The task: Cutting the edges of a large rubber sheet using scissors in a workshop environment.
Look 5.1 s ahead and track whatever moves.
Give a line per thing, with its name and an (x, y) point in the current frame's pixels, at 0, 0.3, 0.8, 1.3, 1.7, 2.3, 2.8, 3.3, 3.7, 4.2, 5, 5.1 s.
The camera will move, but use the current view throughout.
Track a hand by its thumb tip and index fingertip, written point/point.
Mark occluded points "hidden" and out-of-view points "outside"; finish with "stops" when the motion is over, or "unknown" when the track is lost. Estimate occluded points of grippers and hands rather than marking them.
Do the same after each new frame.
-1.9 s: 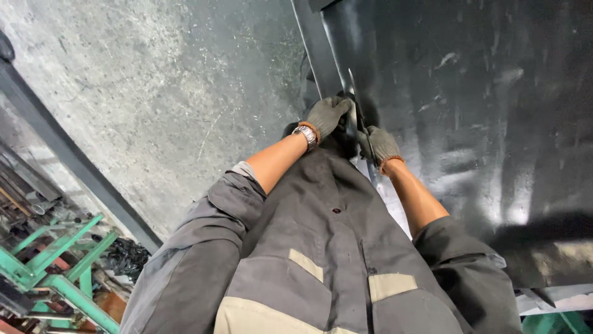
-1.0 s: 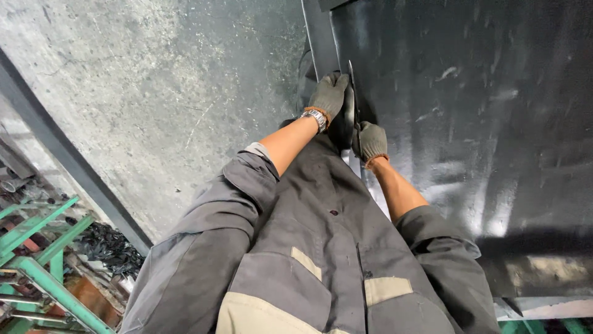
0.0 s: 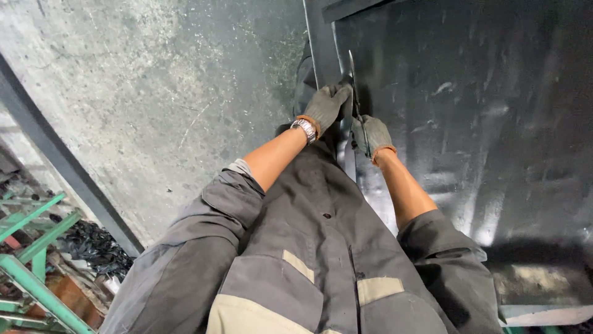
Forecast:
black-handled metal scissors: (357, 102) (354, 92) (353, 96) (354, 99) (354, 83) (360, 77) (387, 114) (396, 116) (396, 116) (396, 116) (411, 114) (412, 119)
long black rubber strip: (347, 130) (345, 128) (345, 128) (346, 128) (345, 124) (351, 119) (369, 115) (396, 142) outside outside outside outside
left hand: (347, 89)/(345, 95) (347, 87)/(343, 94) (340, 54)/(339, 60) (340, 57)/(332, 74) (346, 66)/(340, 81) (345, 55)/(344, 62) (383, 93)/(385, 81) (419, 146)/(429, 120) (311, 113)/(313, 97) (293, 57)/(287, 57) (291, 16)/(277, 8) (290, 27)/(280, 18)
right hand: (353, 116)/(354, 128) (353, 110)/(354, 118) (352, 114)/(355, 118) (351, 114)/(353, 120) (352, 98)/(354, 103) (358, 96)/(367, 98) (381, 129)/(391, 100) (549, 120)/(580, 95) unknown

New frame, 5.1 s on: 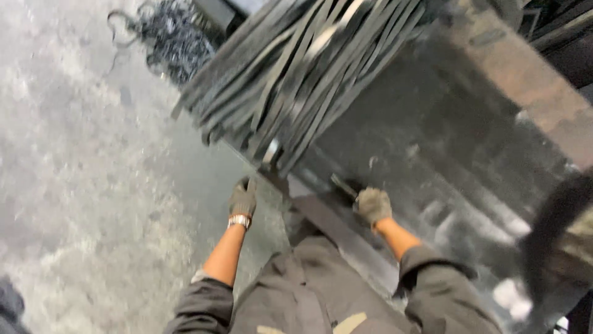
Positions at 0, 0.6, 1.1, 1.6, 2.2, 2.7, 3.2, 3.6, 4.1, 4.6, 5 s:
black-handled metal scissors: (352, 193) (307, 222) (335, 256) (342, 260) (369, 278) (347, 261) (325, 248) (332, 246) (322, 235) (309, 228) (310, 229)
left hand: (255, 181)/(249, 179) (305, 214)/(300, 215) (328, 227)/(323, 236) (336, 227)/(340, 238) (342, 232)/(345, 242) (324, 219)/(322, 227) (319, 226)/(320, 234) (319, 225)/(320, 230) (317, 218)/(321, 221) (319, 221)/(322, 226) (319, 222)/(323, 225)
right hand: (361, 201)/(364, 201) (315, 234)/(317, 225) (333, 266)/(344, 252) (347, 267)/(359, 280) (382, 295)/(404, 301) (368, 274)/(382, 280) (349, 262)/(358, 274) (352, 259)/(368, 269) (343, 252)/(360, 258) (326, 245)/(350, 249) (326, 245)/(351, 250)

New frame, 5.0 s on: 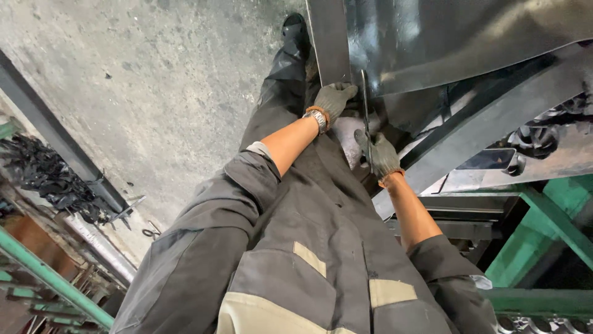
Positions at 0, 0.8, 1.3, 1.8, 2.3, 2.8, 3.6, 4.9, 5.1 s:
black-handled metal scissors: (366, 119) (366, 118) (365, 110) (366, 101) (364, 102) (369, 82) (363, 85) (364, 71) (365, 72)
left hand: (356, 87)/(355, 91) (356, 85)/(355, 86) (355, 79)/(354, 81) (358, 79)/(356, 82) (355, 62)/(354, 65) (358, 67)/(353, 78) (353, 44)/(352, 51) (352, 29)/(351, 36) (352, 31)/(351, 38)
right hand: (355, 131)/(369, 142) (357, 140)/(365, 144) (352, 129)/(366, 140) (352, 117)/(365, 128) (355, 122)/(364, 131) (364, 105)/(370, 105) (360, 105)/(364, 108) (365, 93)/(368, 98) (365, 93)/(369, 99)

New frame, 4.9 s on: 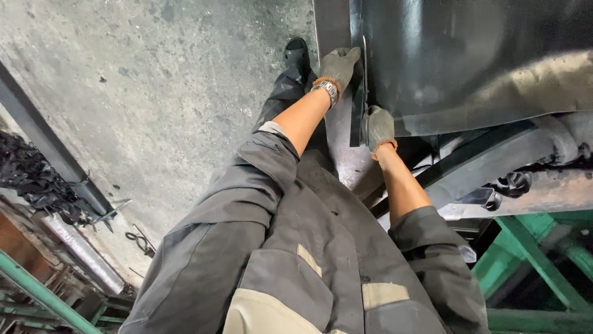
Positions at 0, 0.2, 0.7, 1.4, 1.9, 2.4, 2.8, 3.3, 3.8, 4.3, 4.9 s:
black-handled metal scissors: (366, 89) (366, 90) (374, 73) (372, 95) (372, 79) (367, 96) (362, 99) (364, 72) (364, 81) (361, 82) (366, 65)
left hand: (358, 49)/(356, 56) (358, 51)/(356, 57) (367, 62)/(361, 69) (365, 58)/(362, 66) (365, 68)/(363, 74) (359, 56)/(357, 61) (357, 59)/(354, 67) (358, 62)/(358, 69) (359, 35)/(352, 44) stops
right hand: (365, 109)/(368, 114) (366, 110)/(369, 116) (373, 96)/(376, 101) (372, 115)/(373, 117) (368, 100)/(370, 109) (363, 115)/(366, 120) (358, 117)/(363, 122) (360, 94)/(364, 101) (359, 100)/(360, 109) (355, 103)/(361, 112) (361, 88)/(361, 97)

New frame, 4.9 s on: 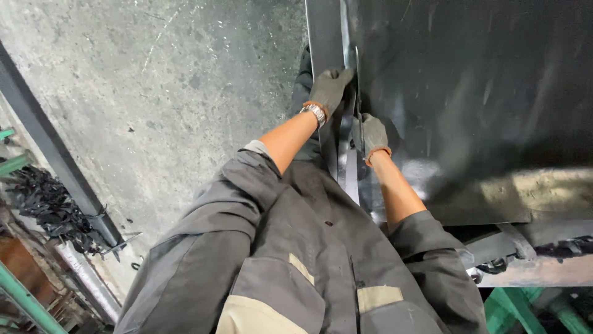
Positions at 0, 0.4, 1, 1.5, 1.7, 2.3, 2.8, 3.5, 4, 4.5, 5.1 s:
black-handled metal scissors: (359, 97) (356, 98) (359, 77) (367, 125) (365, 130) (363, 123) (363, 123) (365, 116) (365, 105) (360, 109) (365, 100)
long black rubber strip: (347, 137) (349, 142) (352, 142) (359, 162) (357, 167) (355, 167) (353, 170) (355, 167) (353, 162) stops
left hand: (352, 72)/(347, 82) (348, 60)/(346, 69) (351, 67)/(349, 76) (361, 94)/(357, 104) (361, 101)/(356, 109) (357, 111)/(353, 115) (357, 90)/(350, 96) (358, 93)/(351, 100) (361, 69)/(354, 75) (356, 71)/(351, 76) (359, 91)/(356, 99)
right hand: (354, 117)/(355, 126) (352, 118)/(352, 126) (356, 97)/(358, 107) (364, 142)/(364, 149) (362, 147)/(363, 151) (355, 139)/(360, 150) (357, 139)/(359, 146) (357, 133)/(363, 143) (358, 122)/(361, 129) (354, 123)/(360, 133) (361, 116)/(360, 123)

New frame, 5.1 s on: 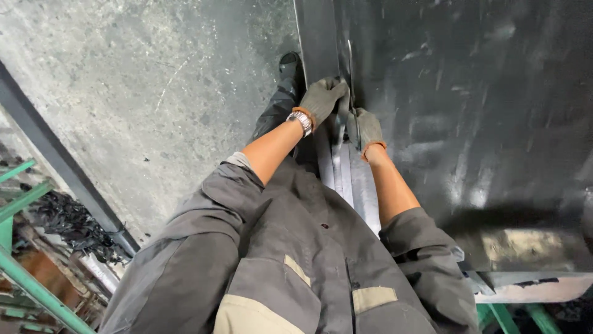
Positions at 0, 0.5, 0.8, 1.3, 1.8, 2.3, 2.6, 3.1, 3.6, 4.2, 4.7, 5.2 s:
black-handled metal scissors: (353, 95) (350, 98) (350, 107) (356, 95) (357, 98) (355, 101) (358, 80) (355, 91) (353, 82) (356, 68) (349, 70) (349, 74)
left hand: (345, 85)/(343, 93) (342, 56)/(336, 63) (342, 65)/(336, 70) (346, 85)/(344, 94) (348, 60)/(342, 68) (344, 64)/(339, 72) (350, 71)/(343, 83) (344, 47)/(335, 58) (344, 50)/(337, 61) (348, 60)/(340, 74) (338, 26)/(332, 39) (339, 29)/(336, 35)
right hand: (350, 110)/(351, 117) (348, 119)/(347, 125) (346, 123)/(349, 130) (350, 116)/(354, 121) (349, 119)/(351, 124) (349, 116)/(355, 122) (354, 98)/(357, 102) (346, 106)/(353, 111) (348, 97)/(355, 103) (350, 85)/(347, 94) (343, 87)/(345, 98) (345, 91)/(351, 97)

